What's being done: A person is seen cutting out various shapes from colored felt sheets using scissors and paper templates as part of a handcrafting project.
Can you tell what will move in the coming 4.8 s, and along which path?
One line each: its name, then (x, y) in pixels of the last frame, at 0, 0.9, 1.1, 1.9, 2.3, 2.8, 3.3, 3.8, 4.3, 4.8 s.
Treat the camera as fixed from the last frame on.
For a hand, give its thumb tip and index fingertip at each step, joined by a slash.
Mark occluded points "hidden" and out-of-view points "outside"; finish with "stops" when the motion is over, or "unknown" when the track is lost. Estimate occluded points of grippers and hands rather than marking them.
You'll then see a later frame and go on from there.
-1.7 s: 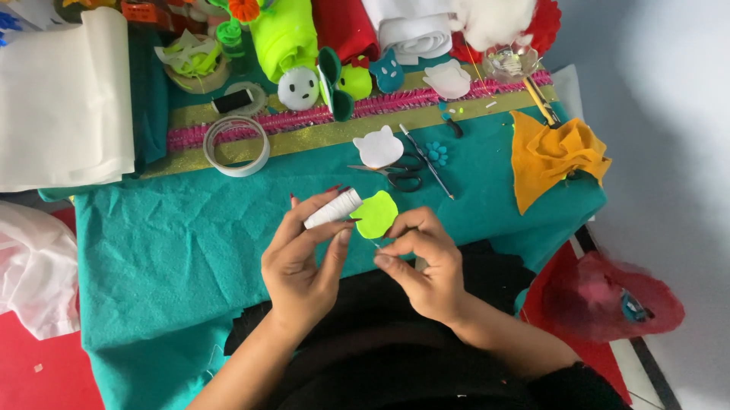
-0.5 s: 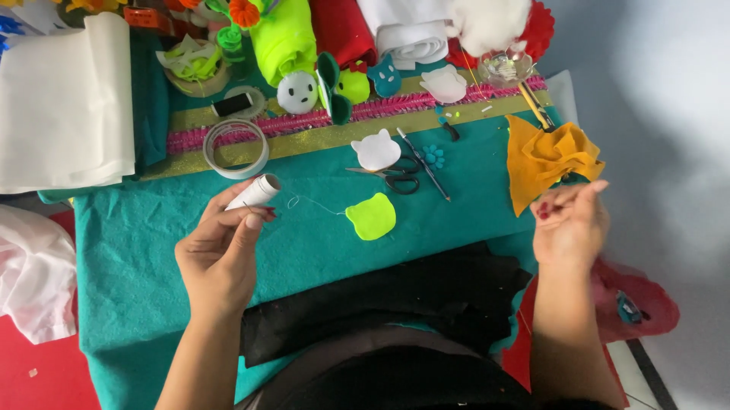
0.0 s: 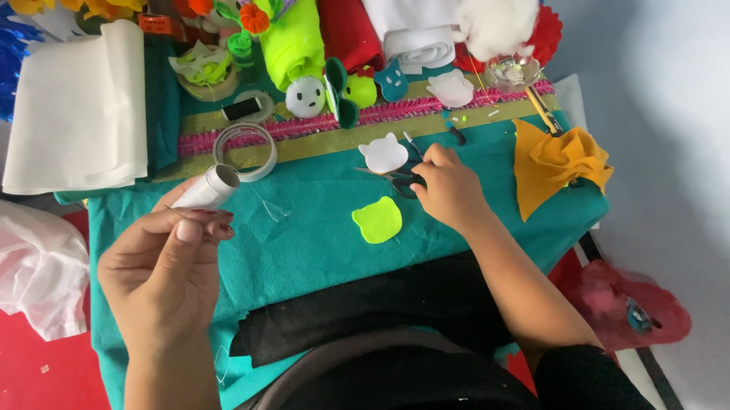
white thread spool: (206, 191) (305, 210) (275, 204) (313, 212) (283, 198) (298, 209) (309, 221) (305, 218) (305, 223) (300, 231)
black-handled scissors: (396, 179) (430, 199) (430, 199) (430, 199) (430, 199) (430, 199) (430, 199) (434, 206) (447, 237) (431, 210)
sewing needle: (188, 210) (279, 229) (228, 208) hidden hidden hidden hidden (307, 234) (309, 241) (303, 250)
left hand: (194, 228)/(201, 219) (281, 246)/(295, 243) (236, 232)/(247, 231) (318, 230)/(322, 229) (293, 214)/(295, 214) (305, 226)/(303, 228) (311, 239)/(309, 245) (305, 239)/(307, 244) (305, 242)/(307, 246) (300, 251)/(300, 257)
right hand: (412, 188)/(415, 167) (368, 232)/(362, 176) (359, 257)/(359, 276) (502, 122)/(497, 145) (512, 138)/(506, 156) (515, 141)/(516, 152) (468, 179)/(468, 171) (453, 217)/(449, 202) (446, 256)/(443, 240) (443, 196)/(414, 232)

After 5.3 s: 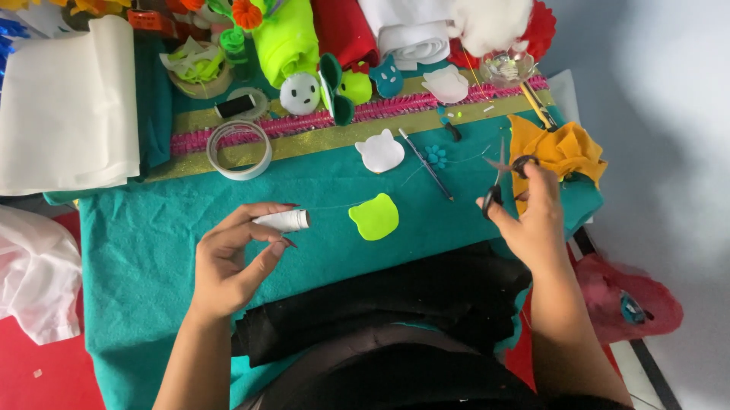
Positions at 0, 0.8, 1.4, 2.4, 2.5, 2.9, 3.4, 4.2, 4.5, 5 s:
white thread spool: (282, 221) (301, 220) (313, 209) (299, 237) (299, 239) (305, 239) stops
black-handled scissors: (502, 179) (482, 193) stops
sewing needle: (286, 239) (306, 239) hidden hidden hidden hidden hidden hidden (380, 218) (381, 217)
left hand: (285, 242)/(287, 247) (305, 243)/(305, 248) (318, 226)/(322, 227) (371, 225)/(371, 223) (374, 227)/(373, 224) (381, 224)/(383, 221) stops
right hand: (480, 201)/(517, 166) (338, 231)/(334, 212) (487, 261)/(465, 271) (398, 209)/(392, 209) (400, 209)/(394, 210) (399, 213)/(397, 215) (396, 215)/(394, 215) (400, 216)/(397, 216) stops

